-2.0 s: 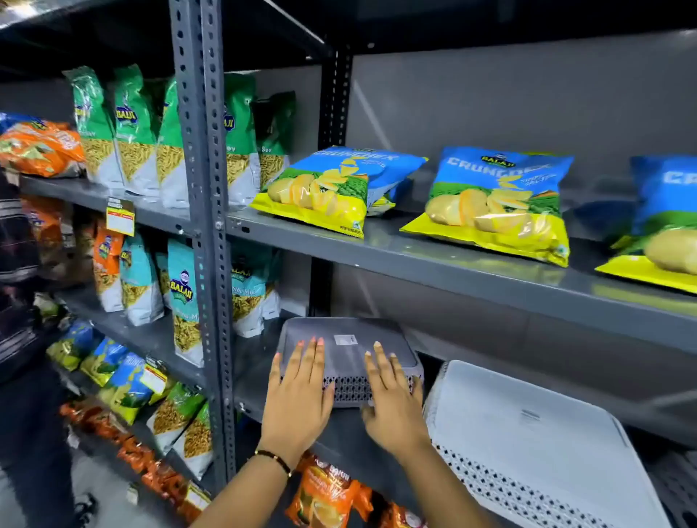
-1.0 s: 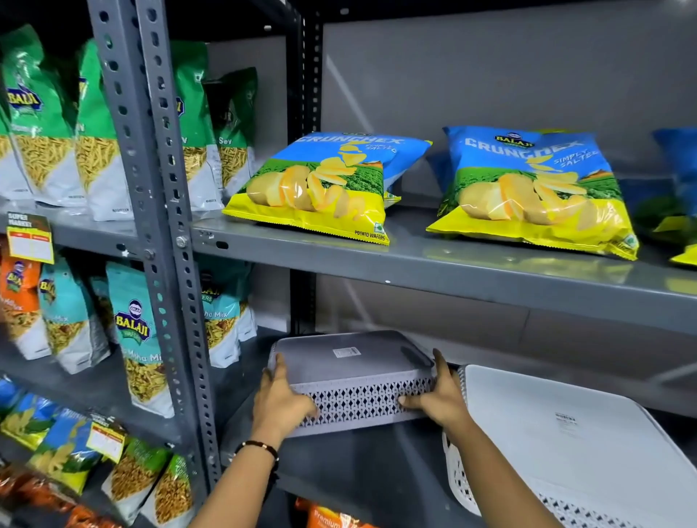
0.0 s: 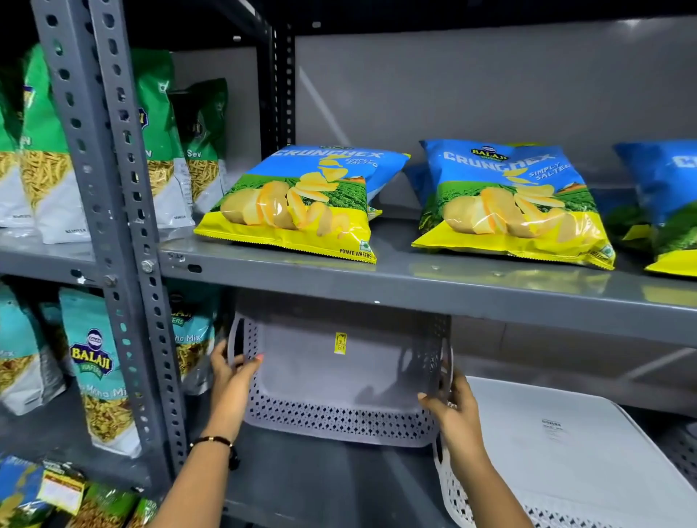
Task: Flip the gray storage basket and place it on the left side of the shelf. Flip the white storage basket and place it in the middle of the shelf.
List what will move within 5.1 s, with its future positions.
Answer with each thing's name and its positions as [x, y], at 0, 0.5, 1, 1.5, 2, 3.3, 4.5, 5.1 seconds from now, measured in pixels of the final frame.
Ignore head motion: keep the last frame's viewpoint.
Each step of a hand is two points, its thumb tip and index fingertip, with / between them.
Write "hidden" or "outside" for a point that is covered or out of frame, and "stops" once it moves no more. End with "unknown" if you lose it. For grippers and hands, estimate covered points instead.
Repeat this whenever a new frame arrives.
gray perforated plastic basket: [341, 365] [327, 414] [325, 426] [325, 427] [315, 424] stops
white perforated plastic basket: [561, 457] [561, 457] [561, 457] [561, 457] [561, 457] [610, 463] [546, 476] [562, 480]
left hand: [261, 356]/[231, 337] [254, 387]/[254, 374] [258, 399]/[256, 391] [256, 398]/[255, 391] [419, 383]/[427, 367] [492, 370]/[520, 376] [483, 407]/[470, 395] [520, 382]/[516, 368]
right hand: [420, 400]/[437, 363] [408, 477]/[424, 412] [407, 485]/[422, 427] [403, 485]/[425, 429] [473, 427]/[463, 417] outside outside/[667, 449] outside/[683, 424]

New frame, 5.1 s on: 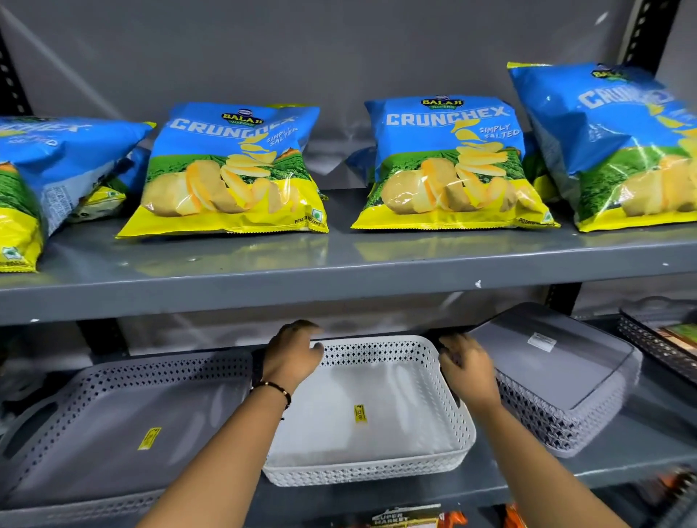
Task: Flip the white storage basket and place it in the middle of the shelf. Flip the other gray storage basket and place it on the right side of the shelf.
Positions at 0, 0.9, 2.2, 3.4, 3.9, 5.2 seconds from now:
gray perforated plastic basket: [553, 372] [525, 373] [557, 370] [544, 387] [551, 387] [591, 383]
left hand: [318, 340]/[320, 327] [575, 382]/[518, 353] [515, 332]/[484, 316] [466, 372]/[456, 352] [467, 372]/[458, 357] [410, 380]/[397, 359]
right hand: [446, 352]/[439, 341] [626, 369]/[632, 346] [677, 338]/[674, 299] [615, 337]/[607, 348] [618, 341]/[610, 346] [533, 332]/[536, 306]

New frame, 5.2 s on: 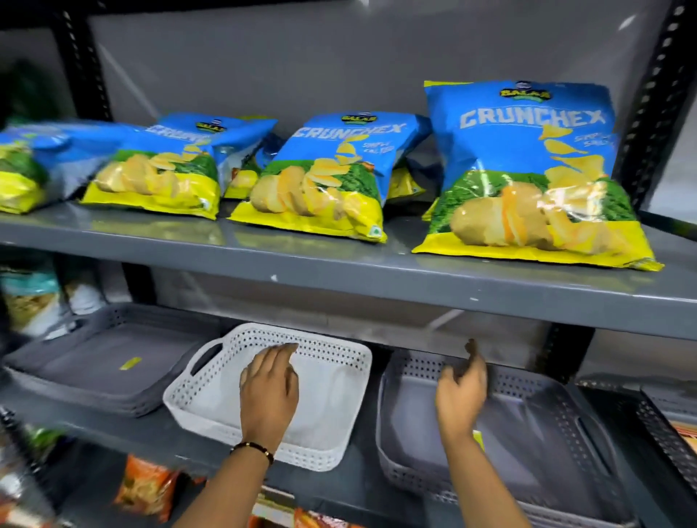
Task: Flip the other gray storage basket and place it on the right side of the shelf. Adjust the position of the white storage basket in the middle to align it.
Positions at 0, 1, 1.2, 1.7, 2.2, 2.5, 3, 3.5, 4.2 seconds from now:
gray perforated plastic basket: [118, 359] [83, 346] [87, 346] [91, 348] [98, 343] [102, 341] [102, 344] [94, 350] [91, 356]
gray perforated plastic basket: [495, 441] [464, 433] [463, 433] [454, 432] [455, 427] [455, 424] [452, 426] [452, 435] [451, 441]
left hand: [286, 369]/[294, 352] [199, 362]/[190, 356] [194, 360]/[193, 354] [183, 367]/[199, 353] [189, 360]/[206, 342] [193, 356]/[206, 342] [188, 360]/[208, 343] [188, 366]/[203, 350] [185, 371]/[200, 353]
right hand: [449, 366]/[468, 342] [360, 392]/[385, 385] [365, 395]/[375, 395] [371, 403]/[372, 398] [373, 395]/[374, 388] [374, 393]/[376, 386] [370, 397]/[371, 381] [370, 406]/[369, 389] [372, 414]/[368, 396]

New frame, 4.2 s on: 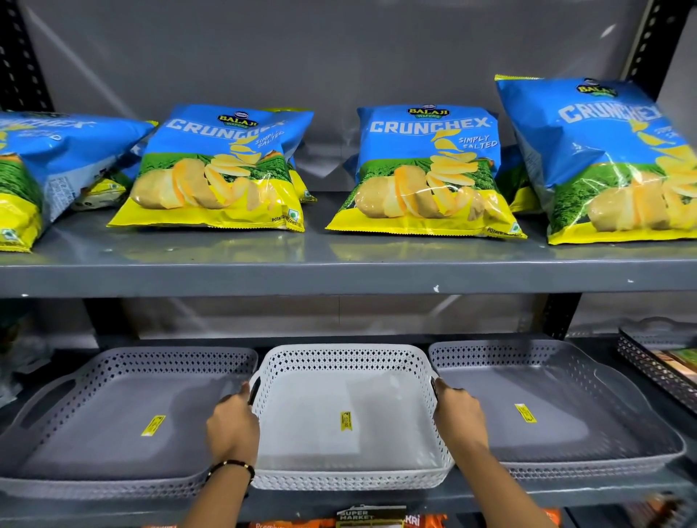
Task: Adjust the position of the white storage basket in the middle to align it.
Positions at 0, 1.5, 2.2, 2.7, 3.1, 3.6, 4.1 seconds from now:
left hand: [240, 410]/[247, 384] [239, 412]/[245, 385] [238, 409]/[243, 383] [241, 407]/[241, 384] [237, 409]/[242, 385] [256, 413]/[255, 388] [299, 452]/[299, 463]
right hand: [456, 404]/[441, 388] [457, 409]/[446, 387] [456, 409]/[444, 387] [453, 409]/[442, 387] [452, 407]/[442, 385] [451, 411]/[448, 377] [455, 464]/[450, 438]

